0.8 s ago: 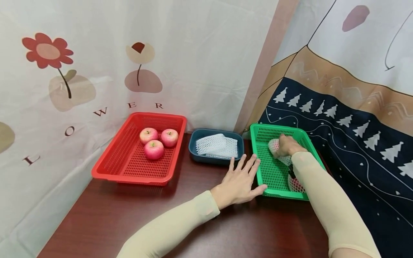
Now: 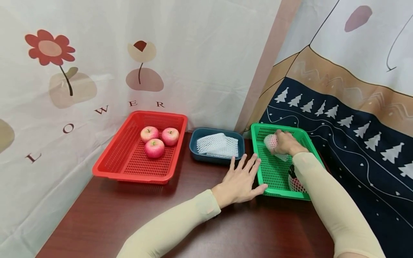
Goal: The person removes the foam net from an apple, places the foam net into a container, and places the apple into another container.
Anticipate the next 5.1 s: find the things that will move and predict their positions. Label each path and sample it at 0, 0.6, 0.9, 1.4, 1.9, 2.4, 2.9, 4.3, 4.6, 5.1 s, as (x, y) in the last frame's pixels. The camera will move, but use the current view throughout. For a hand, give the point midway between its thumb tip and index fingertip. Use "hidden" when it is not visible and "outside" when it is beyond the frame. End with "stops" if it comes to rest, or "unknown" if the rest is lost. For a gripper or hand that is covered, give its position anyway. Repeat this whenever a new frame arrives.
red-yellow apple: (272, 143) (270, 139) (270, 140) (268, 139) (265, 140) (260, 142) (254, 146) (232, 165) (228, 169) (224, 177)
white foam net: (272, 143) (270, 140) (269, 140) (267, 139) (265, 140) (259, 142) (252, 146) (231, 165) (227, 169) (223, 177)
right hand: (269, 144) (267, 140) (267, 140) (264, 139) (261, 140) (255, 141) (248, 146) (226, 165) (222, 170) (218, 178)

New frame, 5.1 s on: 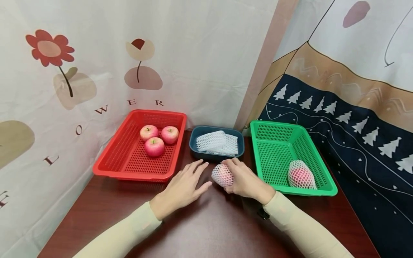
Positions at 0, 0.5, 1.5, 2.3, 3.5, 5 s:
red-yellow apple: (224, 175) (222, 180) (222, 180) (221, 176) (219, 177) (209, 172)
left hand: (204, 173) (203, 174) (204, 173) (204, 172) (213, 176) (209, 171)

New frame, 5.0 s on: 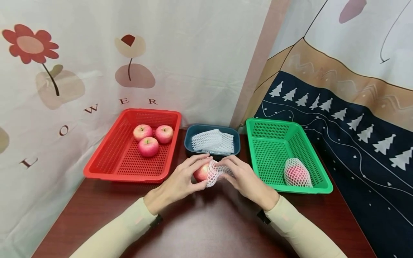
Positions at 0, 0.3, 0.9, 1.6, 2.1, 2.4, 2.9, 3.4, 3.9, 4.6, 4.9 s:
red-yellow apple: (204, 172) (203, 173) (201, 172) (200, 170) (200, 169) (198, 169) (195, 164) (191, 160) (187, 156) (180, 150) (176, 149)
white foam net: (217, 173) (216, 172) (220, 170) (229, 169) (230, 168) (231, 166) (233, 158) (231, 143) (221, 138) (212, 137) (211, 140)
left hand: (205, 171) (204, 173) (202, 173) (200, 172) (200, 170) (199, 169) (196, 165) (193, 163) (189, 160) (182, 153) (178, 151)
right hand: (212, 172) (214, 171) (219, 166) (226, 161) (228, 161) (229, 157) (231, 151) (229, 139) (223, 131) (208, 130) (206, 140)

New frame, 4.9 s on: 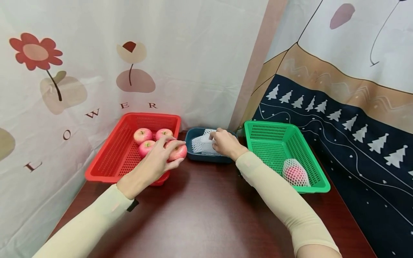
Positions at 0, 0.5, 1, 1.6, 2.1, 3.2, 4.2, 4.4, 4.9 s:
red-yellow apple: (176, 150) (168, 147) (161, 144) (153, 141) (143, 138) (129, 143) (131, 149) stops
left hand: (178, 153) (169, 148) (163, 144) (153, 141) (142, 138) (127, 142) (130, 146) (128, 145) (132, 137)
right hand: (206, 142) (203, 149) (204, 151) (205, 147) (211, 142) (247, 136) (262, 143) stops

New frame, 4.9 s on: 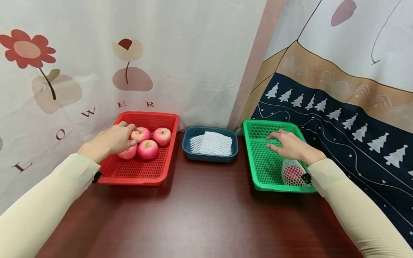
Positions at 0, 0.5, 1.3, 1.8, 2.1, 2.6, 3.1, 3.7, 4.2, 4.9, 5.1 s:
left hand: (129, 136) (147, 138) (181, 152) (204, 158) (216, 164) (230, 171) (243, 173) (251, 172) (254, 171) unknown
right hand: (261, 143) (266, 147) (272, 161) (274, 166) (275, 169) (275, 171) (275, 172) (275, 170) (280, 166) (286, 174) (287, 175)

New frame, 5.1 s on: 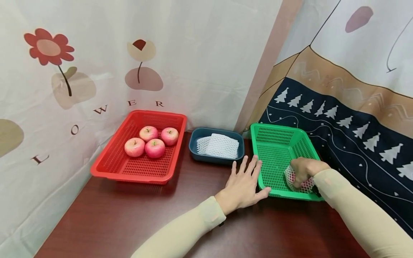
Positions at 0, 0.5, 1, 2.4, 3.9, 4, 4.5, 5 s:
red apple wrapped in white foam net: (299, 178) (299, 178) (296, 174) (279, 155) (250, 157) (247, 159) (235, 166) (224, 173)
right hand: (294, 180) (292, 180) (286, 173) (272, 154) (243, 156) (240, 158) (227, 166) (219, 174)

